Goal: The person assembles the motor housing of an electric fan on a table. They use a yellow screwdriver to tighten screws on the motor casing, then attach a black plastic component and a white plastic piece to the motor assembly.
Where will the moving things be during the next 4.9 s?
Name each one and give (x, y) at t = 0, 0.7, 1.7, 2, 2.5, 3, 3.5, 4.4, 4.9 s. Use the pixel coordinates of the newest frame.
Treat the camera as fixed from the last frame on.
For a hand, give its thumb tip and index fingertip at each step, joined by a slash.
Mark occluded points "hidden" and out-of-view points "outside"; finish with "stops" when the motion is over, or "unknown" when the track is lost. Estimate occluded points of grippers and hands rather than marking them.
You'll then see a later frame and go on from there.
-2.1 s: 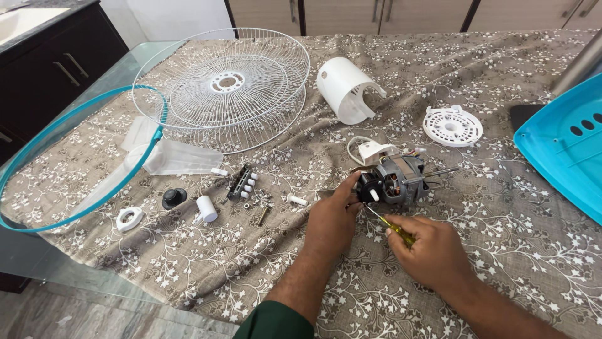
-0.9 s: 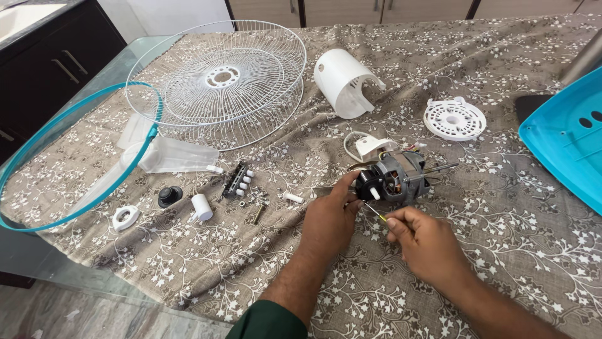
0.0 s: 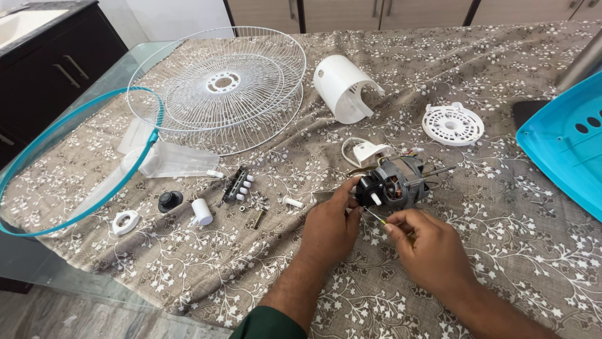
right hand: (386, 230)/(392, 224) (388, 232)/(392, 226) (387, 226)/(389, 237) (393, 237)/(397, 240) (385, 235)/(388, 237) (386, 234)/(391, 232) (392, 223)/(385, 230) (386, 234)/(391, 222) (383, 234)/(390, 228)

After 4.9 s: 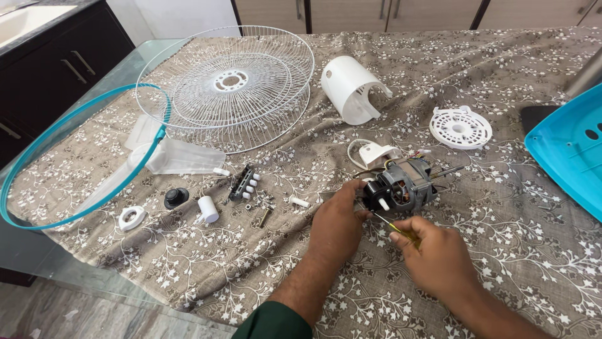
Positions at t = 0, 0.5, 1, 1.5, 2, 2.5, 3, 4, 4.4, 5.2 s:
yellow screwdriver: (396, 229) (392, 226) (416, 214) (416, 213) (416, 215) (416, 216) (409, 211) (415, 222) (412, 219) (408, 226)
left hand: (368, 213)/(360, 186) (369, 214)/(359, 184) (378, 218)/(369, 177) stops
right hand: (390, 236)/(396, 231) (393, 230)/(389, 230) (414, 223)/(416, 210) (413, 220)/(414, 208) (413, 222)/(414, 212) (413, 223)/(413, 213) (407, 219)/(410, 209) (423, 217)/(414, 229) (413, 219)/(415, 225) (414, 212)/(391, 226)

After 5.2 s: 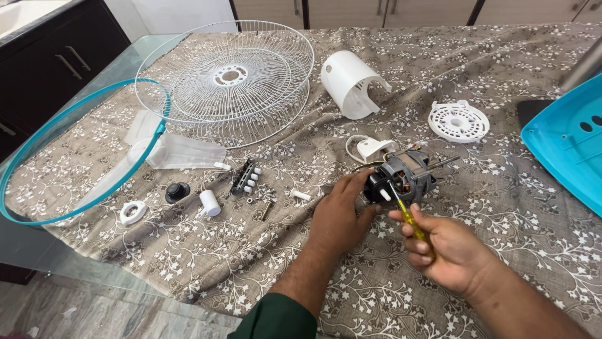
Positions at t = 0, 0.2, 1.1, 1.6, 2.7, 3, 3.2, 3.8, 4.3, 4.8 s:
yellow screwdriver: (409, 217) (412, 216) (411, 216) (411, 218) (195, 198) (204, 195) (202, 194) (233, 182) (307, 180) (311, 169)
grey and black fan motor: (400, 176) (402, 176) (402, 176) (399, 177) (398, 178) (400, 180) (402, 181) (411, 177) (422, 173) (419, 171)
white plastic neck bracket: (373, 148) (373, 148) (373, 148) (373, 148) (373, 148) (373, 148) (367, 149) (364, 157) (364, 166) (364, 162)
left hand: (379, 211)/(369, 169) (379, 209)/(370, 169) (380, 205)/(372, 168) (366, 209)/(355, 163) (187, 208)/(187, 206) (199, 209)/(193, 209) (200, 210)/(194, 210) (226, 192)/(225, 195) (301, 193)/(292, 187) (224, 206)/(205, 191)
right hand: (415, 203)/(392, 217) (411, 210)/(406, 217) (411, 210)/(406, 218) (422, 208)/(404, 229) (393, 188)/(389, 163) (393, 188)/(389, 166) (394, 191)/(390, 168) (392, 211)/(397, 166) (409, 220)/(412, 154) (339, 241)/(341, 217)

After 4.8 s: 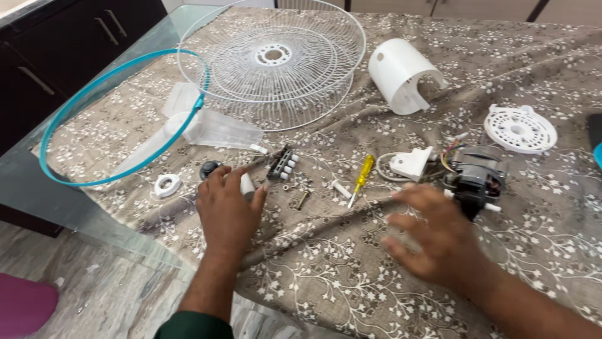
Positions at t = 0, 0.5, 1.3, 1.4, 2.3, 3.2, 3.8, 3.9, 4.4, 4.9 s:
black switch block with white buttons: (282, 164) (282, 164) (291, 165) (290, 165) (293, 163) (281, 149) (284, 156) stops
left hand: (264, 191)/(246, 175) (239, 204)/(224, 192) (257, 156)/(255, 169) (234, 152)/(235, 155) (276, 177)/(274, 176) (307, 179)/(313, 172) (313, 168)/(309, 167) (321, 165)/(317, 166) (398, 167)/(396, 163) (412, 167)/(414, 157)
right hand: (385, 244)/(391, 219) (313, 209)/(322, 173) (317, 207)/(324, 173) (320, 202)/(324, 171) (346, 192)/(338, 180) (344, 197)/(333, 187) (348, 192)/(339, 182) (349, 189)/(343, 181) (420, 213)/(421, 200) (462, 228)/(503, 165)

